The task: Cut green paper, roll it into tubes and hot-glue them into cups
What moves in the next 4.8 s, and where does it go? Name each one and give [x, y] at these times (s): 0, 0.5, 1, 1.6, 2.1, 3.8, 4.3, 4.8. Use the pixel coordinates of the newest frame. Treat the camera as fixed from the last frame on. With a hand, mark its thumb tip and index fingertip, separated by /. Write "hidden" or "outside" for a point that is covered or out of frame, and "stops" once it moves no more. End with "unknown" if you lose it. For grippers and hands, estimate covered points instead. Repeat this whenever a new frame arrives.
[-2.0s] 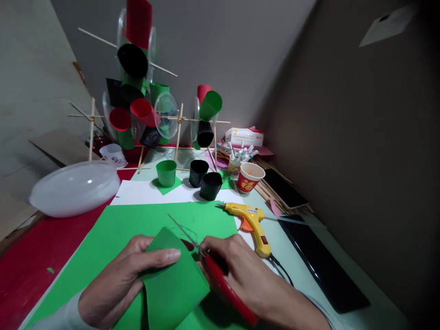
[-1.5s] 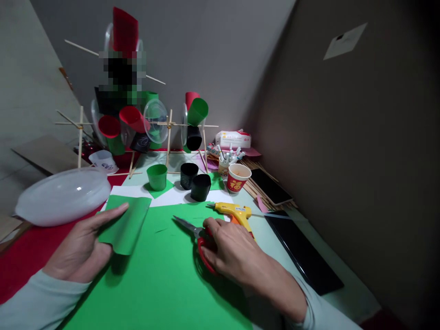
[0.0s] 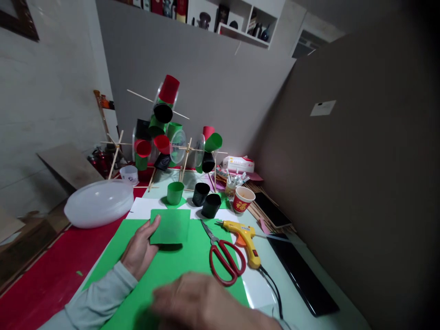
green paper piece: [171, 226] [181, 248] [184, 254] [191, 243] [184, 246] [189, 240] [189, 235] [193, 232]
left hand: [164, 213]/[166, 211] [170, 231]/[170, 224] [185, 234]/[186, 222] [179, 227]/[174, 229] [179, 226]/[171, 223] unknown
right hand: [172, 301]/[152, 294] [196, 236]/[197, 221] [198, 239]/[197, 232] [203, 231]/[193, 234] [198, 235]/[201, 247] [208, 239]/[191, 222] [210, 240]/[192, 222] [205, 229]/[199, 217]

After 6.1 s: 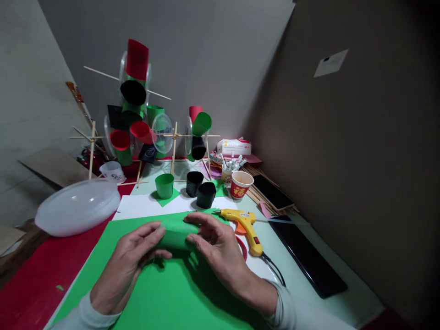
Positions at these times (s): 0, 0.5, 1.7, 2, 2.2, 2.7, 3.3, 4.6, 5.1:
green paper piece: [175, 237] [174, 232] [166, 230] [168, 235] [170, 238] [173, 237] [173, 232] stops
right hand: [187, 238]/[185, 219] [202, 210]/[203, 215] [187, 244]/[181, 238] [188, 245]/[186, 245] [183, 247]/[192, 254] [182, 238]/[199, 246] [180, 238]/[191, 238] [179, 241]/[187, 248] [178, 246]/[180, 252]

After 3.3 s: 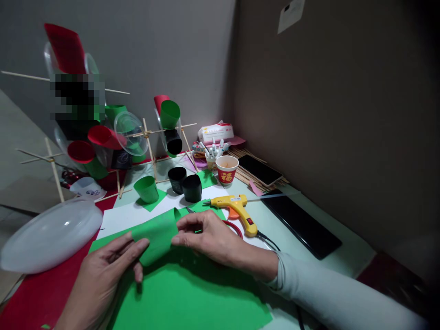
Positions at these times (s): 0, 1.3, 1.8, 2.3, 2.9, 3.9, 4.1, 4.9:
green paper piece: [157, 237] [151, 233] [154, 235] [157, 234] [145, 244] [146, 237] [150, 233] [167, 227]
left hand: [154, 244]/[141, 254] [129, 270]/[139, 263] unknown
right hand: [161, 244]/[177, 239] [160, 247]/[175, 250] [160, 252]/[167, 257] [160, 256]/[170, 257] [150, 265]/[176, 256] [160, 266]/[159, 266] [164, 251]/[170, 251] [172, 234]/[178, 238]

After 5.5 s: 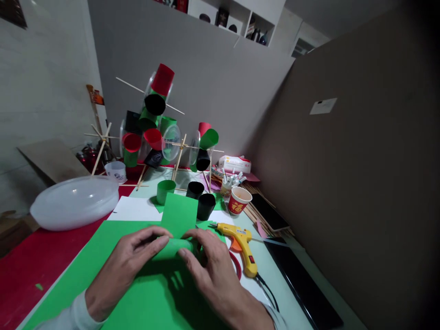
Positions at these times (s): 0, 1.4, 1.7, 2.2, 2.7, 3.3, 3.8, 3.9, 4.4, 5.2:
green paper piece: [176, 231] [171, 238] [175, 238] [172, 241] [175, 243] [169, 258] [181, 250] [181, 249] [167, 248] [177, 250]
left hand: [172, 235]/[173, 240] [166, 229]/[167, 234] [166, 231]/[173, 232] [168, 237]/[166, 236] [169, 239]/[164, 232] [166, 233]/[169, 238] [166, 238]/[173, 231] [166, 239]/[174, 230] [160, 241]/[160, 237] [173, 237]/[173, 233]
right hand: [180, 251]/[181, 241] [181, 262]/[173, 243] [184, 265]/[183, 254] [174, 263]/[181, 251] [177, 261]/[184, 256] [183, 247]/[175, 247] [195, 230]/[186, 237] [195, 230]/[187, 236] [194, 235]/[183, 235] [191, 242]/[175, 244]

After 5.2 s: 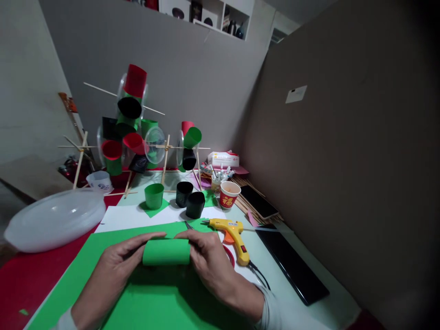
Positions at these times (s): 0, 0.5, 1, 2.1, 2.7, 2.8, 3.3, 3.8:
green paper piece: [166, 252] [168, 243] [170, 246] [164, 243] [164, 231] [163, 229] [168, 233] [174, 231]
left hand: [160, 240]/[162, 237] [157, 241]/[158, 237] [155, 239]/[153, 245] [152, 243]/[149, 243] [147, 238]/[139, 238] [146, 236]/[137, 237] [150, 243]/[140, 237] [148, 236]/[150, 231]
right hand: [180, 242]/[163, 246] [189, 238]/[182, 212] [195, 231]/[178, 220] [192, 241]/[171, 229] [193, 221]/[191, 217] [189, 224]/[188, 225] [179, 234]/[181, 240] [186, 227]/[193, 236]

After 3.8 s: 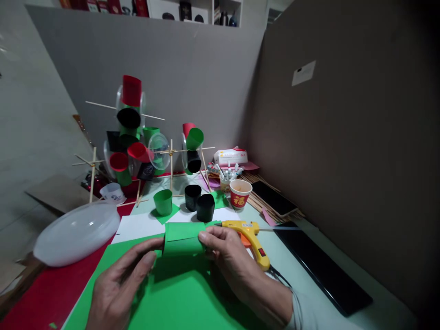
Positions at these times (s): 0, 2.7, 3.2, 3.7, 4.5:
green paper piece: [184, 239] hidden [161, 232] [165, 230] [175, 236]
yellow hot glue gun: [249, 234] [251, 228] [264, 202] [252, 213] [242, 226]
right hand: [195, 235]/[204, 244] [256, 243]/[266, 243] [263, 226]/[245, 215] [248, 218]/[231, 235] [245, 229]/[236, 264]

